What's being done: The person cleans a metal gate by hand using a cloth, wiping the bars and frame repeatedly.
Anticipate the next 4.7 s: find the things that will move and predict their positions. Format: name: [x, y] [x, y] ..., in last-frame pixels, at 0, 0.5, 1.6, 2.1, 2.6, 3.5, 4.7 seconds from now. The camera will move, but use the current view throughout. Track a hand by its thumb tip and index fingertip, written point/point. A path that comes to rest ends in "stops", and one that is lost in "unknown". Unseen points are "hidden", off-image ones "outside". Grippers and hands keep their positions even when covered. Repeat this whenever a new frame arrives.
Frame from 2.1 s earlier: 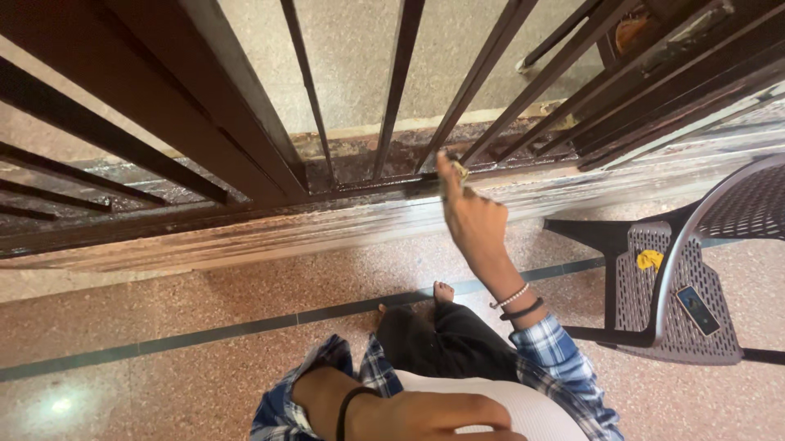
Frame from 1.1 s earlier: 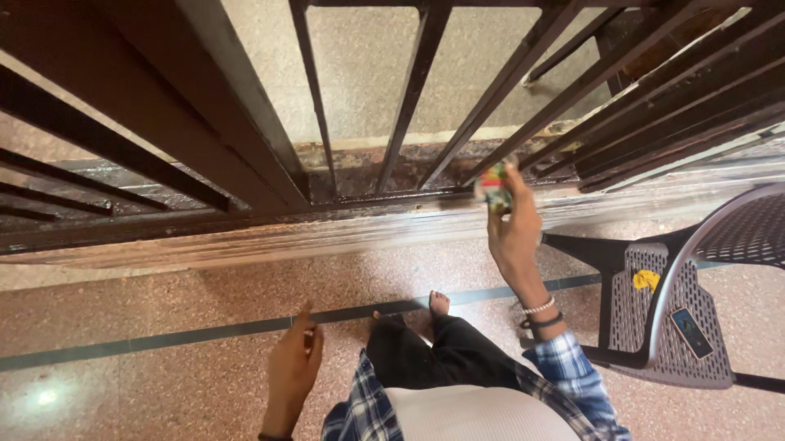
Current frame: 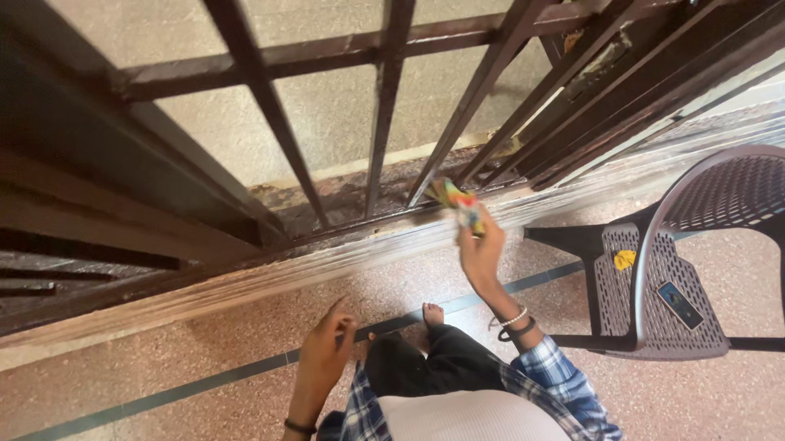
small multicolored cloth: [457, 201] [446, 209] [366, 236] [342, 229] [328, 232] [278, 236] hidden
left hand: [354, 323]/[346, 297] [382, 290]/[379, 267] [412, 218]/[409, 204] [351, 236]/[363, 217] [320, 248]/[319, 228] [291, 257]/[285, 233] [41, 301]/[28, 284]
right hand: [459, 218]/[456, 201] [454, 229]/[454, 200] [509, 232]/[515, 197] [493, 230]/[492, 206] [389, 228]/[390, 199] [366, 223]/[375, 172] [391, 191]/[412, 152]

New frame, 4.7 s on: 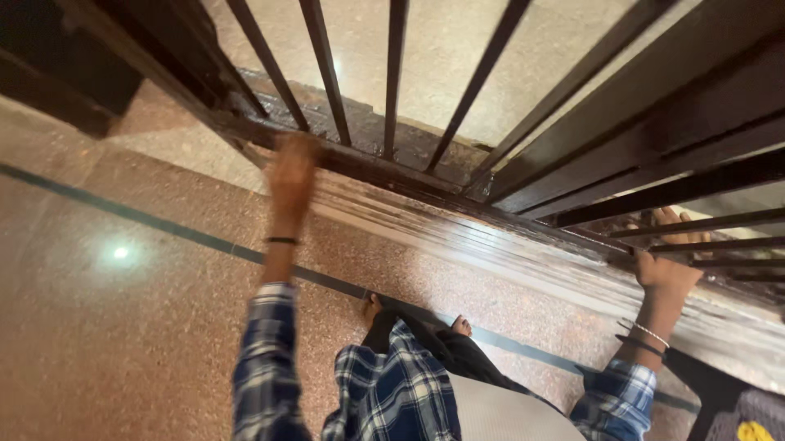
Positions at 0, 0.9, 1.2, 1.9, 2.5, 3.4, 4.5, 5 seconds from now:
small multicolored cloth: hidden [363, 163] [411, 164] [403, 140] [408, 84] [359, 118] [256, 58] [271, 108]
left hand: [316, 155]/[317, 138] [367, 185]/[367, 170] [426, 192]/[432, 173] [413, 155]/[411, 141] [415, 125]/[409, 106] [370, 128]/[356, 126] [267, 53]/[250, 36] [264, 133]/[262, 120]
right hand: [619, 228]/[669, 205] [679, 218]/[703, 206] [658, 223]/[679, 213] [635, 226]/[649, 211] [453, 259]/[485, 237] [505, 110]/[506, 118] [529, 99]/[533, 124] [531, 97]/[538, 116]

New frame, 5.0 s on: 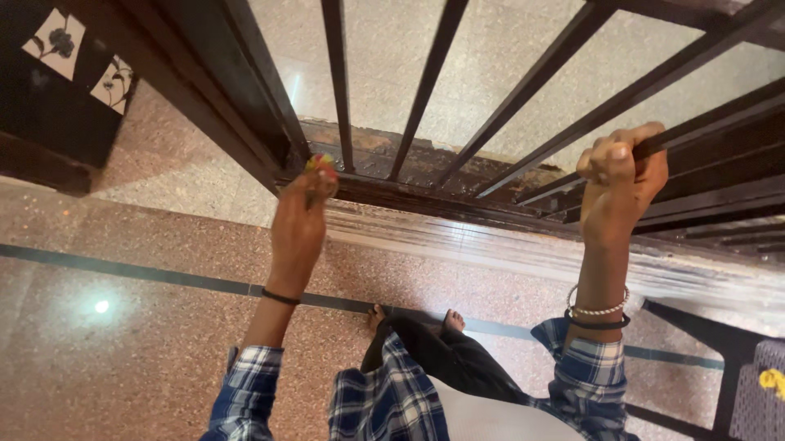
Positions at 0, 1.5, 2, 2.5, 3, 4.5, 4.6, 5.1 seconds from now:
small multicolored cloth: [321, 170] [360, 185] [458, 203] [436, 217] [307, 186] [465, 208] [488, 222] [556, 202]
left hand: [317, 195]/[315, 183] [375, 197]/[385, 181] [458, 212]/[479, 201] [425, 228]/[433, 217] [312, 203]/[317, 192] [471, 225]/[476, 208] [479, 238]/[479, 222] [452, 234]/[454, 223]
right hand: [619, 141]/[623, 155] [611, 143]/[616, 152] [603, 135]/[612, 143] [631, 148]/[639, 161] [634, 135]/[643, 150] [507, 240]/[500, 235] [495, 244]/[495, 230] [557, 214]/[570, 207]

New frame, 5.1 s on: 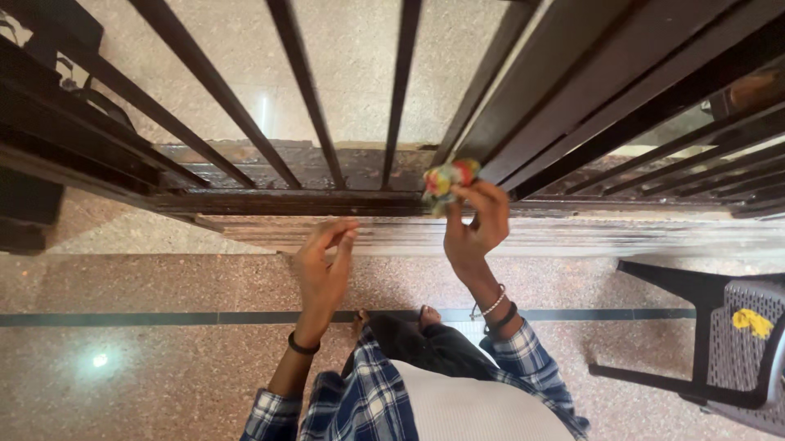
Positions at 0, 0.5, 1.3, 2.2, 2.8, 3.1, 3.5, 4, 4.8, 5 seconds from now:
small multicolored cloth: [446, 183] [408, 190] [337, 190] [346, 122] [271, 96] [307, 188] [169, 56] [268, 180] [205, 155] [220, 185]
left hand: [352, 232]/[354, 221] [320, 221]/[323, 210] [339, 217]/[326, 192] [363, 148]/[357, 139] [303, 122]/[286, 114] [318, 196]/[313, 187] [181, 72]/[141, 76] [276, 181]/[267, 178] [211, 153]/[196, 157] [226, 180]/[215, 184]
right hand: [452, 194]/[458, 185] [410, 205]/[418, 198] [359, 231]/[354, 213] [414, 241]/[425, 241] [421, 121]/[438, 148] [419, 116]/[436, 146] [420, 113]/[433, 138] [427, 115]/[438, 139] [434, 106]/[446, 130] [433, 104]/[443, 129]

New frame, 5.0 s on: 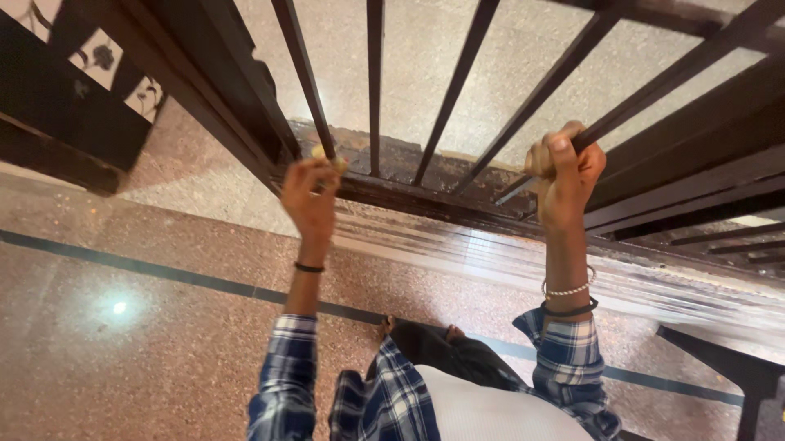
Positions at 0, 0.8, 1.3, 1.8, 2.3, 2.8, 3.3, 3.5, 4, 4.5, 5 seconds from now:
small multicolored cloth: [328, 164] [193, 27] [295, 148] [335, 179] [474, 211] [397, 199] [324, 171] [363, 186] [523, 219] [502, 200] [572, 247]
left hand: [333, 161]/[325, 163] outside/[178, 14] [300, 145]/[287, 154] [345, 178]/[338, 172] [483, 226]/[498, 216] [426, 202]/[420, 203] [345, 185]/[346, 168] [380, 196]/[375, 178] [512, 237]/[517, 218] [508, 216]/[517, 181] [577, 261]/[567, 245]
right hand: [560, 135]/[560, 160] [575, 143]/[574, 163] [567, 131]/[567, 154] [563, 143]/[565, 161] [559, 154]/[539, 157] [563, 145]/[547, 161] [576, 147]/[556, 162] [541, 157]/[538, 153] [504, 259]/[503, 237] [544, 289]/[540, 278] [549, 280]/[573, 257]

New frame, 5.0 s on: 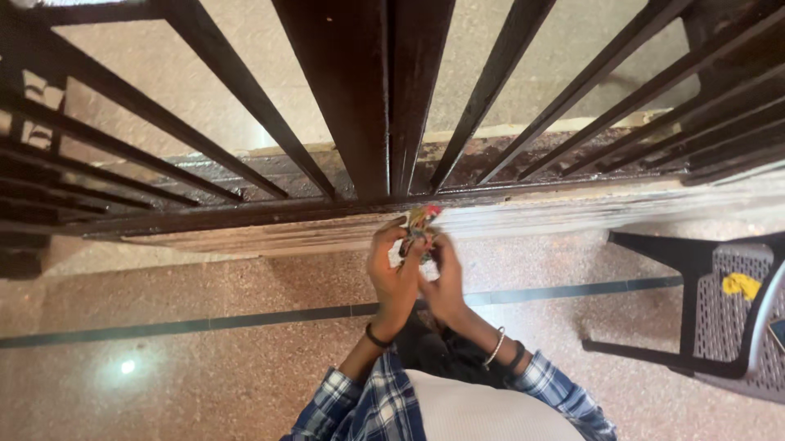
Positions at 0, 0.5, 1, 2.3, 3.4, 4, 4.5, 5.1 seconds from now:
small multicolored cloth: [418, 229] [407, 182] [400, 196] [510, 197] [652, 65] [564, 104] [588, 129] [652, 85]
left hand: [421, 244]/[410, 230] [362, 270]/[367, 257] [347, 276]/[354, 270] [426, 239]/[427, 231] [424, 129]/[384, 89] [421, 106]/[395, 78] [408, 120]/[379, 101] [397, 137]/[359, 115]
right hand: [410, 266]/[424, 238] [402, 207]/[398, 185] [412, 218]/[406, 202] [507, 212]/[515, 192] [698, 74]/[745, 52] [570, 98]/[562, 90] [610, 124]/[632, 87] [662, 57]/[648, 64]

